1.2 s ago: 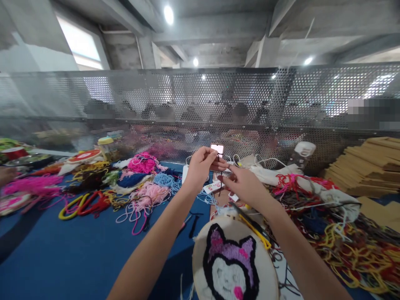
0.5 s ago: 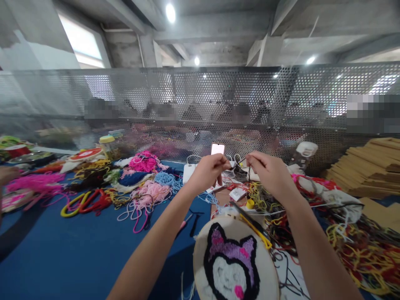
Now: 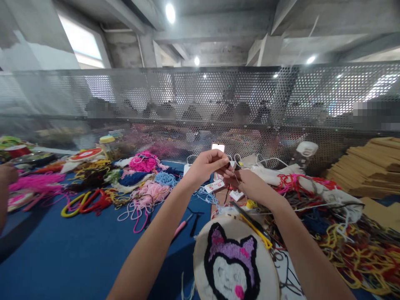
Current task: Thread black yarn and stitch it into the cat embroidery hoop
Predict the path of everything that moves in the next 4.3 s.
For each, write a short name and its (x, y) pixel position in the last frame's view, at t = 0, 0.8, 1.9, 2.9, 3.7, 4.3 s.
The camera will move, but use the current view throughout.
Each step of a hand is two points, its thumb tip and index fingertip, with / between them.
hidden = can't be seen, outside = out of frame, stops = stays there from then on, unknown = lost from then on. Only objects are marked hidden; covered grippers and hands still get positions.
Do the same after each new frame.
black yarn strand: (229, 179) (222, 166) (221, 175) (233, 185) (220, 178) (203, 158)
left hand: (230, 160)/(228, 163) (222, 153)/(221, 156) (222, 152)/(221, 156) (218, 157)/(218, 161) (221, 158)/(220, 162) (184, 134)/(183, 138)
right hand: (227, 178)/(228, 187) (221, 175)/(219, 181) (240, 166)/(237, 167) (232, 170)/(240, 185) (218, 183)/(221, 192) (219, 176)/(213, 168)

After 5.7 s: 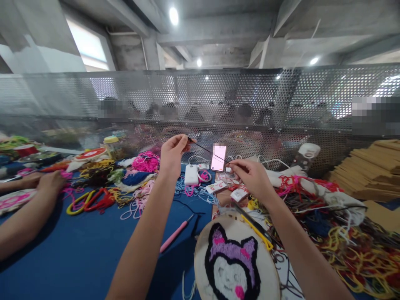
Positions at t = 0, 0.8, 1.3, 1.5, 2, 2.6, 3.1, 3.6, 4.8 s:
black yarn strand: (208, 152) (221, 147) (230, 142) (230, 143) (232, 156) (232, 156) (235, 163) (234, 165) (250, 166)
pink punch needle: (174, 236) (174, 236) (177, 233) (176, 221) (179, 134) (185, 135) (198, 137) (199, 136) (181, 192)
left hand: (187, 137)/(189, 139) (194, 148)/(193, 138) (173, 245)/(169, 236) (175, 222)/(168, 229) (186, 135)/(192, 136) (192, 135)/(197, 136) (206, 139)/(207, 140) (206, 139)/(207, 140) (177, 204)/(170, 208)
right hand: (232, 166)/(227, 168) (242, 161)/(238, 163) (251, 157)/(245, 157) (251, 158)/(246, 157) (263, 166)/(256, 166) (260, 165)/(253, 165) (261, 163)/(254, 164) (259, 165)/(251, 165) (275, 163)/(269, 164)

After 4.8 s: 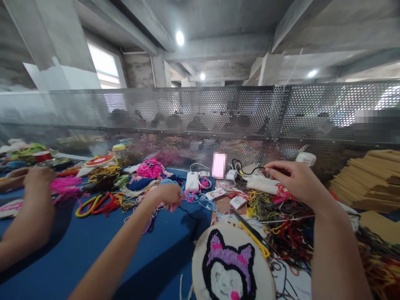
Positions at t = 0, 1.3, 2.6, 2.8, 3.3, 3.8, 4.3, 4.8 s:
black yarn strand: (245, 172) (216, 188) (273, 169) (271, 167) (236, 191) (238, 195) (234, 196) (233, 200)
pink punch needle: (182, 197) (186, 223) stops
thin wire threader: hidden hidden hidden (191, 218) (227, 213) (224, 211) hidden hidden
left hand: (178, 208)/(172, 211) (229, 173)/(227, 182) (210, 193)/(209, 196) (208, 182)/(213, 179) (231, 193)/(232, 186) (229, 186)/(231, 184) (228, 176)/(228, 180) (228, 181)/(227, 185)
right hand: (267, 170)/(262, 171) (232, 179)/(230, 181) (293, 147)/(295, 151) (276, 150)/(279, 154) (227, 174)/(226, 175) (229, 181)/(226, 183) (225, 184)/(222, 186) (225, 182)/(225, 186)

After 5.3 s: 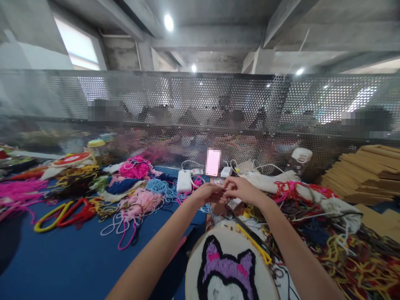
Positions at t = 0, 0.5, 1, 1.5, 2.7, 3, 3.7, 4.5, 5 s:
black yarn strand: (227, 205) (227, 209) (228, 205) (228, 202) (219, 192) (213, 186) (228, 195) (218, 192) (218, 190)
left hand: (224, 190)/(226, 193) (226, 189)/(228, 193) (228, 186)/(227, 191) (229, 191)/(224, 195) (210, 177)/(208, 183) (210, 175)/(209, 180) (219, 190)/(216, 193) (218, 178)/(216, 181) (216, 173)/(214, 176)
right hand: (226, 194)/(224, 191) (226, 194)/(227, 195) (225, 191)/(227, 193) (228, 191)/(228, 191) (220, 186)/(220, 190) (209, 195)/(210, 187) (225, 181)/(228, 188) (216, 196)/(213, 200) (225, 178)/(224, 181)

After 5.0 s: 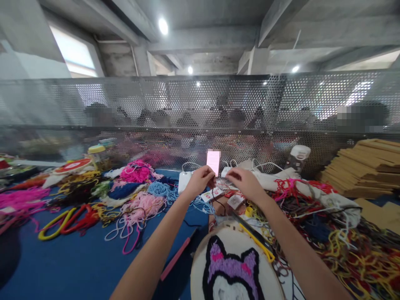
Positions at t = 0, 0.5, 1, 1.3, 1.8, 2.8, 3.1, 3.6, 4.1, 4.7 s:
black yarn strand: (219, 190) (216, 187) (230, 182) (223, 193) (221, 183) (228, 193) (236, 185) (208, 187) (192, 179) (189, 181)
left hand: (217, 173)/(214, 176) (215, 172)/(215, 175) (221, 179)/(221, 183) (223, 177)/(225, 180) (212, 165)/(211, 169) (220, 179)/(218, 182) (223, 177)/(223, 181) (207, 168)/(204, 170) (184, 158)/(180, 161) (177, 158)/(175, 160)
right hand: (226, 178)/(225, 181) (214, 191)/(214, 198) (232, 172)/(233, 181) (224, 190)/(222, 196) (234, 184)/(233, 184) (227, 180)/(235, 187) (235, 171)/(242, 179) (207, 194)/(213, 203) (205, 194)/(204, 201) (201, 202)/(202, 202)

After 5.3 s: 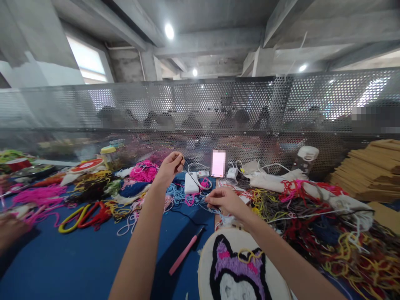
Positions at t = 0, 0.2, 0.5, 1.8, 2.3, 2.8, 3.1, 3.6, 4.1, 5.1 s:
black yarn strand: (195, 181) (195, 179) (196, 179) (197, 179) (216, 158) (254, 132) (250, 133) (227, 153) (226, 155) (228, 169)
pink punch needle: (184, 254) (184, 254) (184, 254) (184, 254) (184, 254) (193, 246) (193, 167) (174, 143) (176, 145) (197, 149)
left hand: (185, 156)/(182, 158) (183, 155)/(180, 157) (183, 156)/(181, 159) (181, 154)/(178, 157) (186, 158)/(186, 158) (194, 251)/(189, 249) (195, 167)/(191, 176) (168, 141)/(177, 145) (170, 141)/(179, 145) (192, 142)/(194, 147)

